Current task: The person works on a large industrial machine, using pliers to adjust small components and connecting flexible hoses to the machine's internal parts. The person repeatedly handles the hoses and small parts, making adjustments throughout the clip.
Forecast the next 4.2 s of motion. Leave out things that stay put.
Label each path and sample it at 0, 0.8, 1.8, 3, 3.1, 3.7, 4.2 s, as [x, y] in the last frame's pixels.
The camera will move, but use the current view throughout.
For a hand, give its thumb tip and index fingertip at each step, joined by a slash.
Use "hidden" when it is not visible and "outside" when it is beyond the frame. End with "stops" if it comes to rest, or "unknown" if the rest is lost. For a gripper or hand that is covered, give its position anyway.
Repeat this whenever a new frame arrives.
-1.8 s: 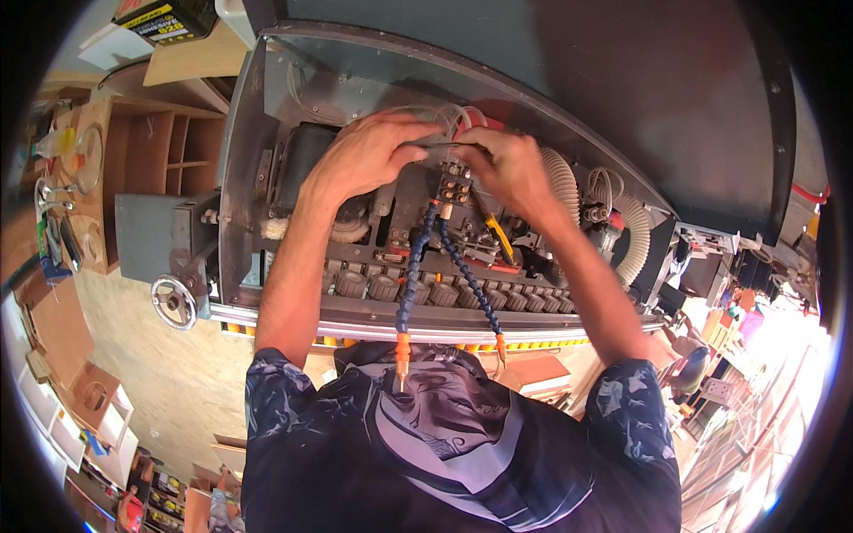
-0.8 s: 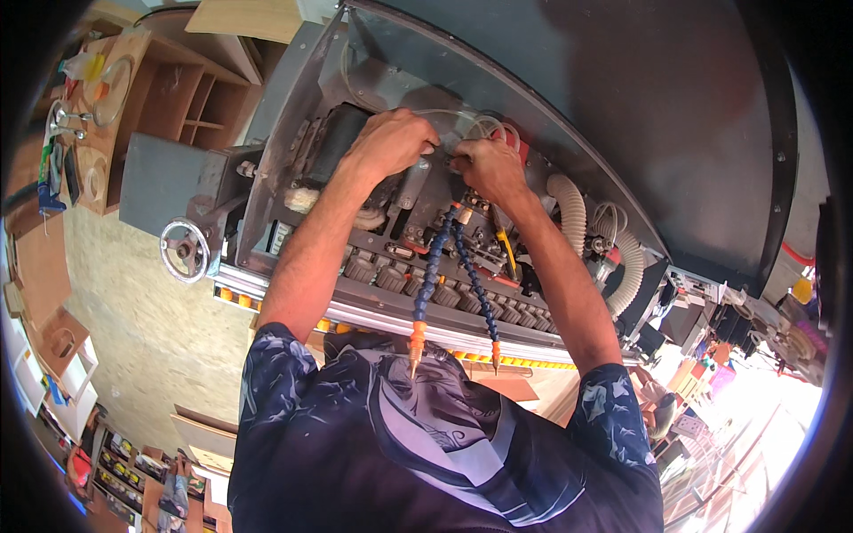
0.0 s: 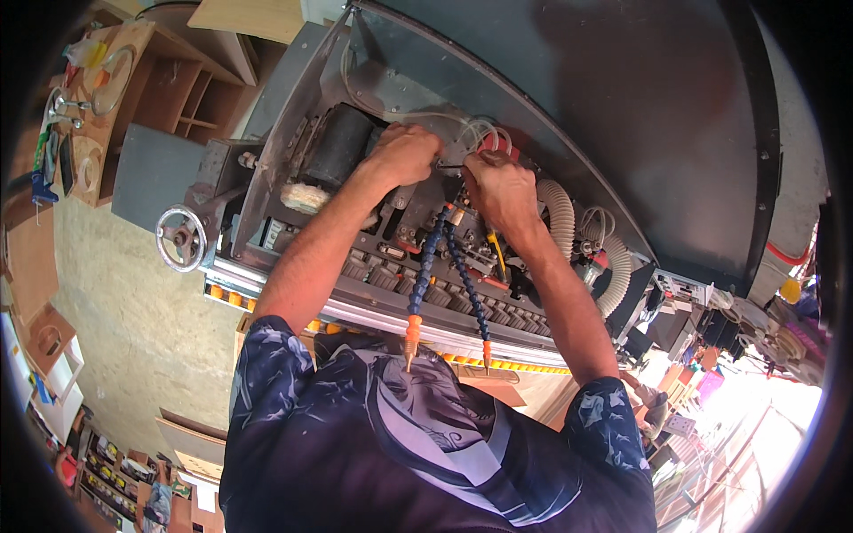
left hand: [419, 159]/[438, 152] [451, 171]/[454, 158] [453, 174]/[453, 162] [444, 167]/[453, 162] [444, 167]/[453, 162] [441, 165]/[434, 164] [433, 167]/[440, 166]
right hand: [469, 172]/[476, 170] [460, 175]/[464, 170] [465, 177]/[474, 157] [454, 192]/[467, 178] [449, 188]/[464, 176] [454, 151]/[468, 162] [464, 147]/[467, 159]

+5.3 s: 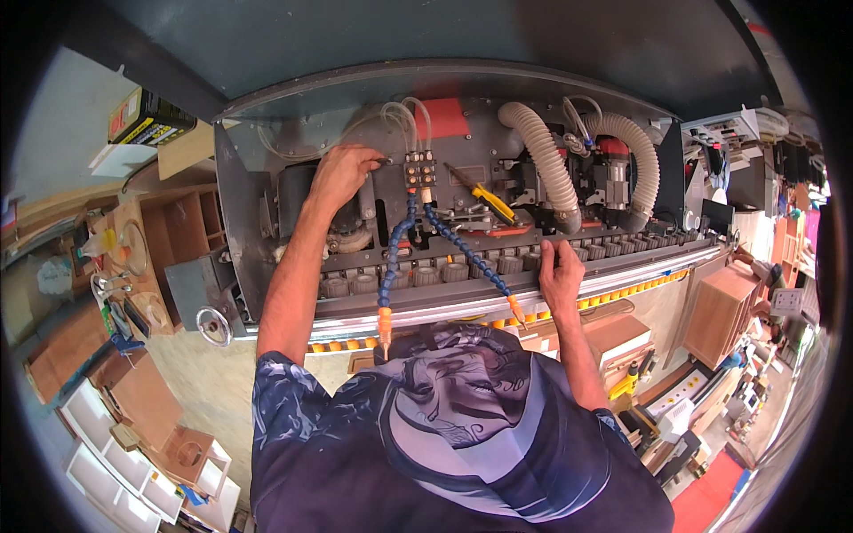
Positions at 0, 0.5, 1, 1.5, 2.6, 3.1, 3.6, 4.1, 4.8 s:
black hex key: [382, 161] [378, 159] [380, 164] [381, 161] [364, 150] [357, 145] [356, 140] [376, 134] hidden
left hand: [374, 162]/[379, 156] [373, 163]/[374, 157] [373, 165]/[373, 161] [360, 168]/[375, 162] [365, 151]/[344, 124] [374, 148]/[346, 144] [375, 151]/[357, 141] [385, 152]/[377, 134] [389, 153]/[387, 131]

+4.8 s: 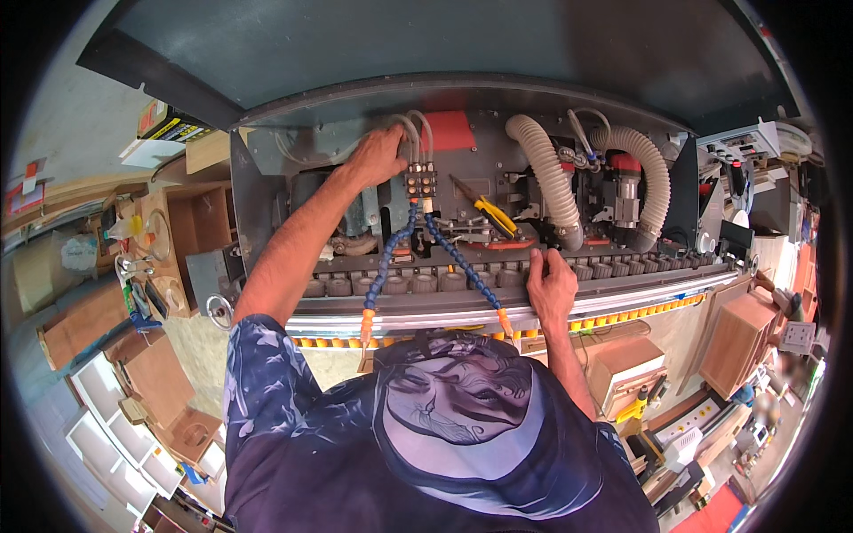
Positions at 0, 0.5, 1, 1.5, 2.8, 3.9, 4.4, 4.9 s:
left hand: [399, 162]/[398, 141] [406, 143]/[398, 146] [400, 145]/[392, 150] [428, 142]/[431, 151] [420, 175]/[430, 168] [419, 183]/[426, 177] [409, 198]/[420, 176] [402, 196]/[417, 174]
right hand: [536, 252]/[543, 266] [536, 250]/[543, 264] [449, 193]/[453, 188] [442, 169]/[443, 161] [455, 164]/[464, 164] [458, 164]/[460, 162] [436, 185]/[440, 176] [421, 179]/[426, 172]

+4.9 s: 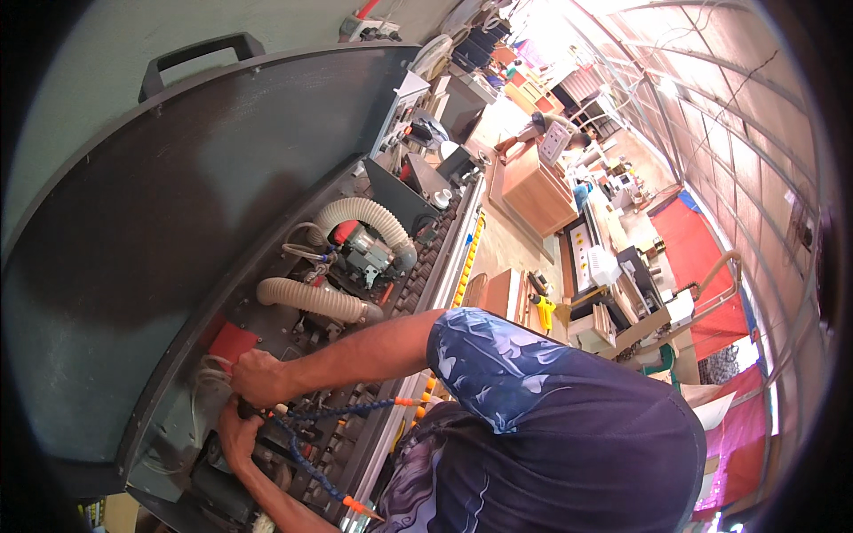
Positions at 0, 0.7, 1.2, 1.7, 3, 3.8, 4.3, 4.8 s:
black hex key: hidden hidden [275, 345] [227, 339] hidden hidden hidden hidden
yellow-handled needle-nose pliers: [313, 363] [313, 363] [313, 363] [313, 363] [288, 345] [248, 349] stops
yellow-handled combination pliers: hidden hidden hidden hidden [388, 441] [388, 441] [379, 445] [409, 445]
left hand: [260, 420]/[250, 395] [268, 409]/[253, 388] [243, 403]/[245, 393] [234, 398]/[231, 393] [283, 515]/[274, 520] stops
right hand: [256, 396]/[253, 387] [263, 398]/[262, 387] [282, 331]/[294, 331] [241, 330]/[245, 333] [265, 350]/[261, 343] [270, 340]/[248, 337] [397, 442]/[376, 447] [414, 438]/[397, 436]

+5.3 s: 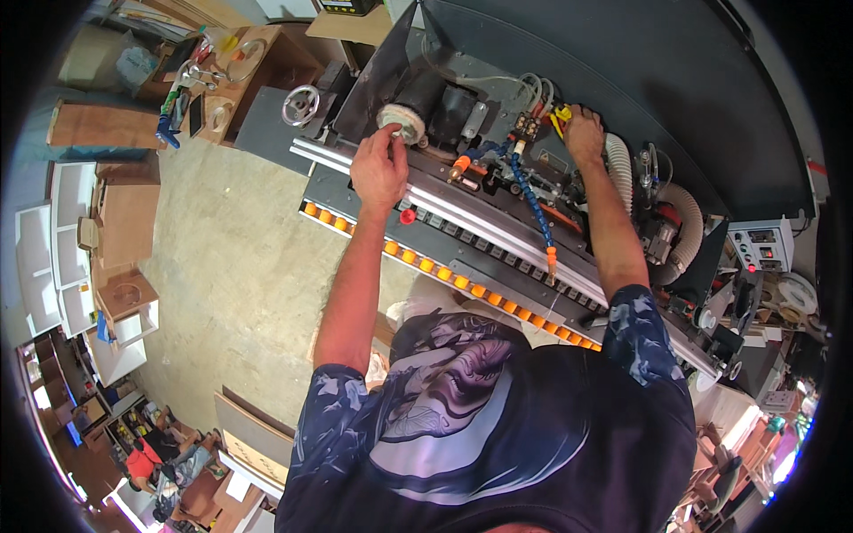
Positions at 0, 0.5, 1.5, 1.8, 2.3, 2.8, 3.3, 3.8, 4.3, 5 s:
blue segmented hose with orange nozzle: [480, 151] [480, 151] [480, 151] [480, 151] [480, 151] [480, 151] [475, 153] [478, 154] [485, 130] [487, 118]
left hand: [398, 139]/[396, 128] [366, 143]/[345, 136] [358, 208]/[359, 193] [365, 209]/[361, 192] [391, 202]/[392, 192] [459, 173]/[458, 162] [478, 156]/[482, 147] [494, 139]/[491, 164] [490, 152]/[509, 113] [489, 153]/[503, 113]
right hand: [565, 119]/[572, 109] [674, 298]/[667, 295] [557, 290]/[551, 289] [566, 248]/[566, 242] [553, 254]/[558, 247] [484, 211]/[487, 211] [454, 181]/[484, 156] [466, 160]/[456, 166] [460, 116]/[451, 129] [457, 83]/[449, 94]

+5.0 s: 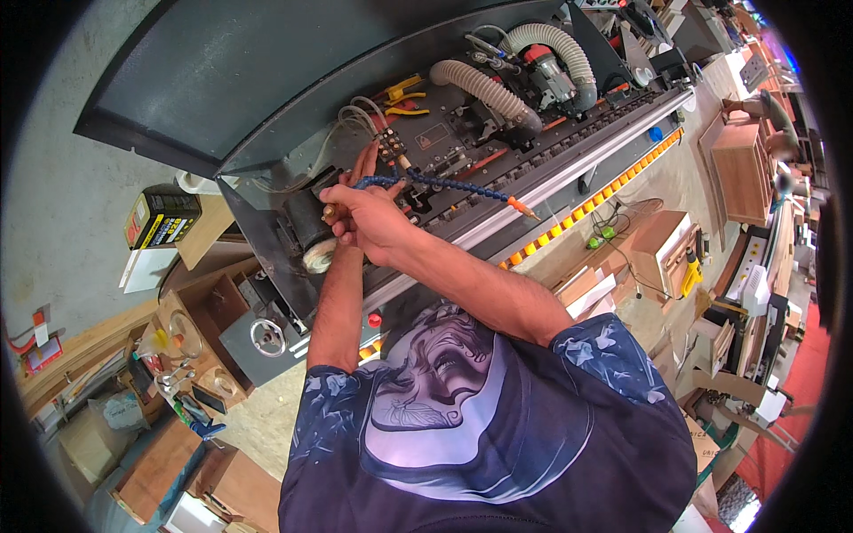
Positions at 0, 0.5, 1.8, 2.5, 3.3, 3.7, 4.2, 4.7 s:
blue segmented hose with orange nozzle: [368, 181] [373, 181] [391, 199] stops
left hand: [395, 185]/[367, 150] [402, 187]/[381, 171] [408, 181]/[399, 171] [410, 183]/[399, 171] [376, 208]/[368, 196] [388, 232]/[383, 220] [372, 214]/[377, 213] [384, 209]/[385, 215]
right hand: [323, 193]/[328, 203] [327, 191]/[336, 208] [434, 229]/[411, 208] [417, 227]/[404, 220] [441, 196]/[437, 192] [457, 188]/[458, 198] [686, 446]/[650, 439] [599, 227]/[575, 230]

